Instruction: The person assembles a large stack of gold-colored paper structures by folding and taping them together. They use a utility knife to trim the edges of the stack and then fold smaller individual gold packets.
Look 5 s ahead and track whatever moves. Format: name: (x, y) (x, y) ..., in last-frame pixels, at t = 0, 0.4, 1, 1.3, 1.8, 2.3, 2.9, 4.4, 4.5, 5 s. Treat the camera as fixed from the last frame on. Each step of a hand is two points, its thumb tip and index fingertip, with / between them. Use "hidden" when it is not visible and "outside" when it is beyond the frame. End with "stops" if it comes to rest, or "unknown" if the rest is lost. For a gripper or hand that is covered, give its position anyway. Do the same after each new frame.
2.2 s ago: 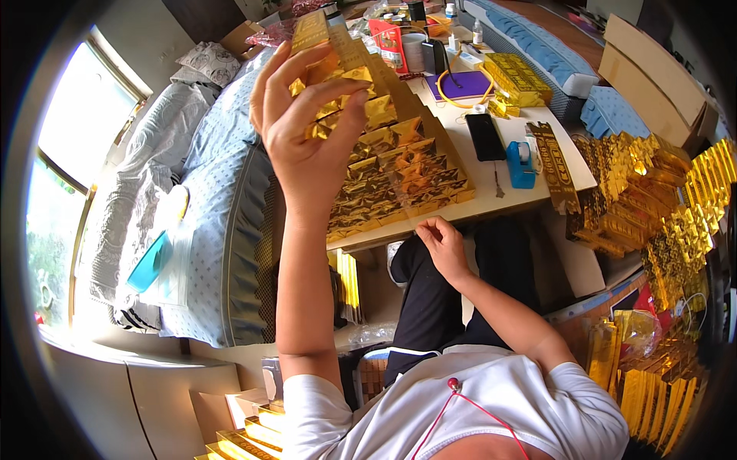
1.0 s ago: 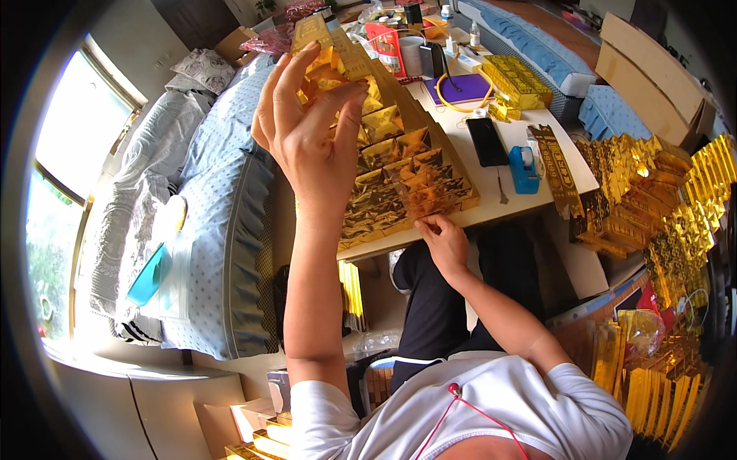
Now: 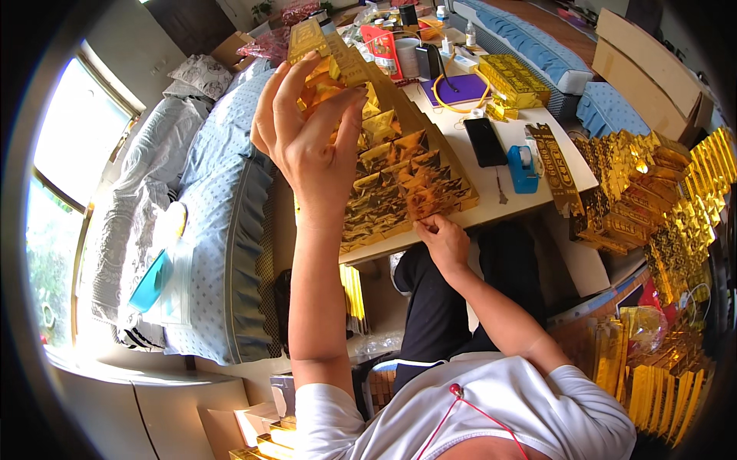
strip of clear tape: (396, 172) (397, 169) (382, 149) (386, 147) (384, 147) hidden hidden hidden hidden hidden
strip of clear tape: hidden hidden hidden hidden hidden hidden hidden (528, 219) (532, 247) (529, 276)
left hand: (360, 103)/(356, 96) (360, 103)/(355, 98) (363, 105)/(364, 97) (364, 103)/(362, 97) (346, 76)/(317, 57) (323, 80)/(321, 61) (344, 101)/(318, 61) (508, 185)/(523, 192) (510, 184)/(525, 192) (519, 180)/(526, 189)
right hand: (416, 224)/(426, 227) (423, 223)/(434, 226) (397, 84)/(365, 69) (394, 88)/(363, 73) (394, 91)/(361, 73) (395, 103)/(365, 80) (382, 103)/(365, 95) (537, 229)/(537, 236) (538, 281)/(541, 289) (528, 338)/(534, 344)

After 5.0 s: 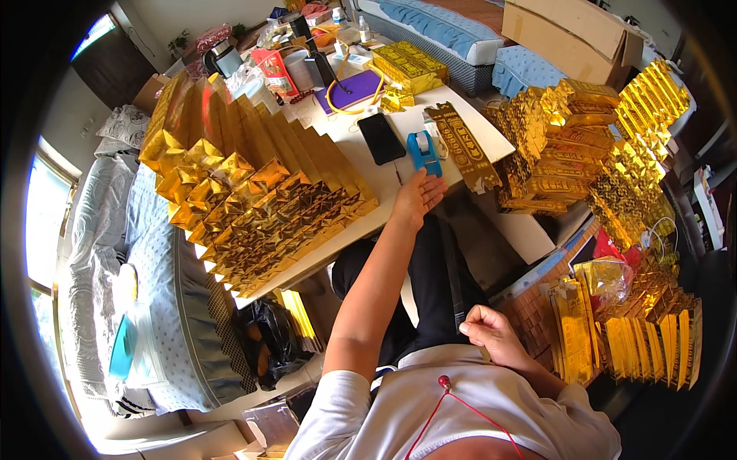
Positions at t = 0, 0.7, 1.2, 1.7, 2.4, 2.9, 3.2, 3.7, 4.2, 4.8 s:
strip of clear tape: (450, 264) (449, 256) (334, 272) (244, 253) (252, 222) (254, 218) (253, 220) (253, 217) (246, 212) (226, 221)
left hand: (422, 168)/(434, 175) (430, 178)/(431, 182) (263, 222)/(254, 218) (170, 222)/(165, 222) (184, 192)/(179, 186) (190, 191)/(184, 183) (190, 193)/(183, 186) (191, 193)/(185, 186) (177, 176)/(153, 173) (168, 180)/(157, 173)
right hand: (462, 328)/(471, 332) (463, 326)/(472, 329) (399, 324)/(405, 322) (321, 291)/(327, 290) (304, 263)/(312, 261) (303, 256)/(312, 254) (300, 256)/(311, 253) (301, 252)/(311, 253) (302, 252)/(314, 258) (280, 254)/(275, 244)

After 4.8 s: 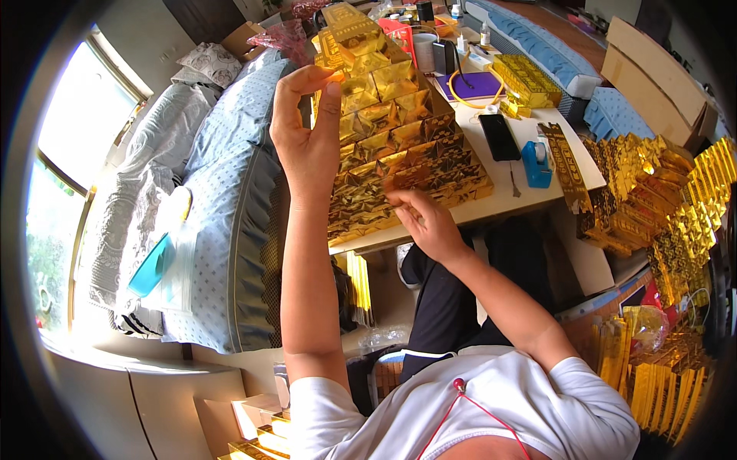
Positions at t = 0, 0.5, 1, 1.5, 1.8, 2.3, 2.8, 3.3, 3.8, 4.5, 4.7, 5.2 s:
large pyramid stack of gold paper bars: (389, 131) (389, 131) (389, 131) (389, 131) (389, 131) (389, 131) (387, 133) (384, 144) (373, 156) (361, 178) (361, 171) (397, 134)
left hand: (340, 84)/(326, 73) (357, 96)/(334, 75) (351, 97)/(322, 72) (325, 174)/(305, 161) (329, 189)/(313, 180) (309, 221)/(296, 211) (319, 229)/(323, 218) (313, 264)/(316, 258) (325, 259)/(325, 249) (321, 290)/(335, 280) (359, 292)/(368, 285) (473, 253)/(483, 257)
right hand: (399, 210)/(395, 199) (406, 219)/(396, 220) (415, 163)/(415, 150) (327, 44)/(347, 5) (341, 33)/(341, 6) (367, 27)/(381, 11) (471, 166)/(479, 150) (490, 184)/(491, 168) (486, 207)/(492, 192) (473, 221)/(490, 190) (462, 203)/(472, 175) (494, 221)/(495, 192)

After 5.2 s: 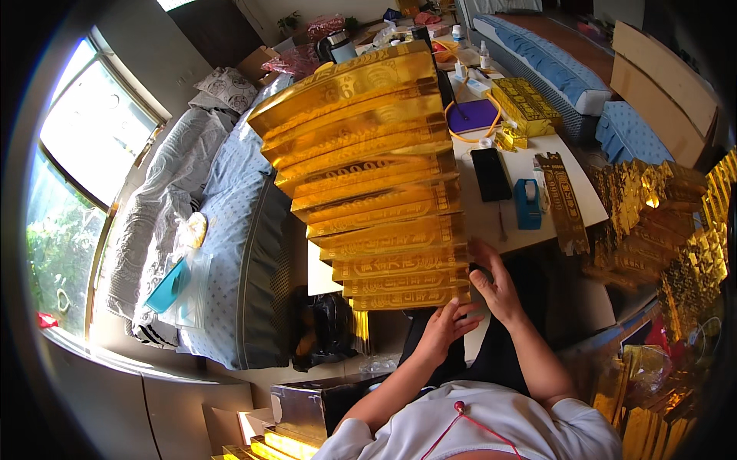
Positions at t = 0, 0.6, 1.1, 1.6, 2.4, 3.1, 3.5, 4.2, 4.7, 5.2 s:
large pyramid stack of gold paper bars: (374, 184) (359, 171) stops
left hand: (453, 298)/(467, 299) (442, 263)/(459, 266) (450, 301)/(454, 295) (468, 311)/(471, 307) (440, 316)/(446, 312) (415, 284)/(425, 277) (408, 280)/(422, 277) (403, 274)/(419, 270) (423, 290)/(432, 283) (426, 288)/(434, 284)
right hand: (468, 271)/(474, 238) (455, 243)/(460, 211) unknown

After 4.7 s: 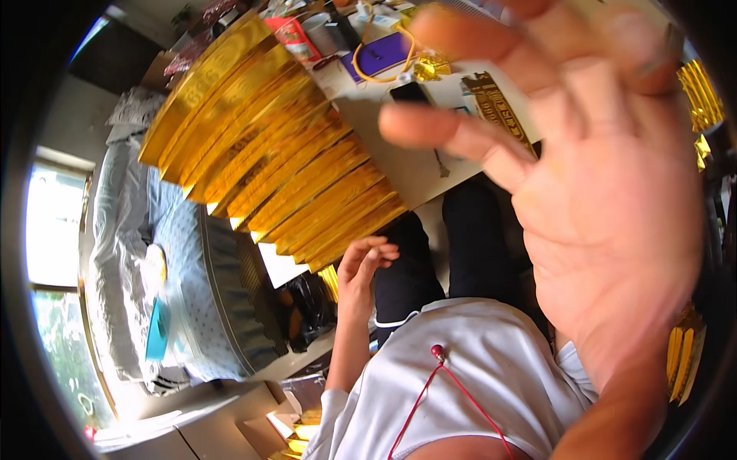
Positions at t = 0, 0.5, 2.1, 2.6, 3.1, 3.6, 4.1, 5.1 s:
left hand: (377, 252)/(386, 241) (382, 247)/(389, 239) (389, 241)/(395, 234) (397, 252)/(403, 248) (402, 263)/(410, 261) stops

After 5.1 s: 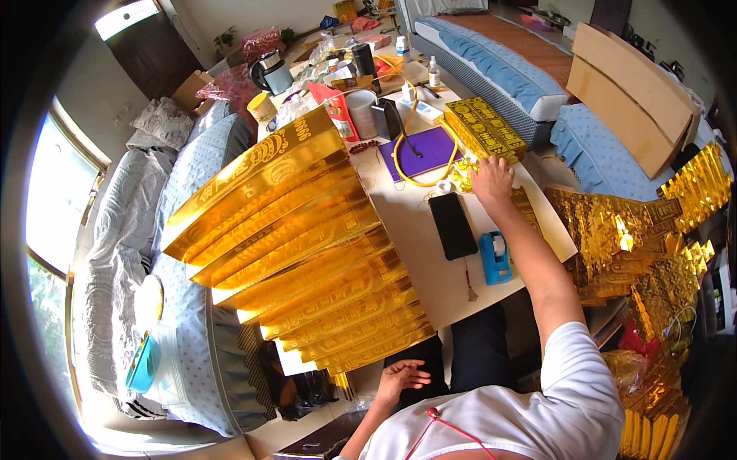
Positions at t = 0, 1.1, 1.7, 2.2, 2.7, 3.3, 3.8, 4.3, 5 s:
small folded gold paper packets: (465, 174) (462, 179) (483, 188) (435, 362) (417, 370) (416, 369) (421, 381) (422, 382) (428, 372)
left hand: (412, 364)/(422, 363) (413, 363)/(422, 363) (427, 370)/(435, 359) (430, 354)/(442, 336) (429, 362)/(431, 354) (427, 361)/(429, 362) (425, 366)/(425, 370) (413, 376)/(417, 370) (423, 366)/(424, 361)
right hand: (472, 172)/(483, 164) (470, 180)/(470, 167) (483, 200)/(485, 188) (441, 368)/(446, 352) (441, 367)/(444, 362) (434, 369)/(440, 364) (443, 373)/(441, 371) (451, 372)/(442, 359) (460, 362)/(453, 353)

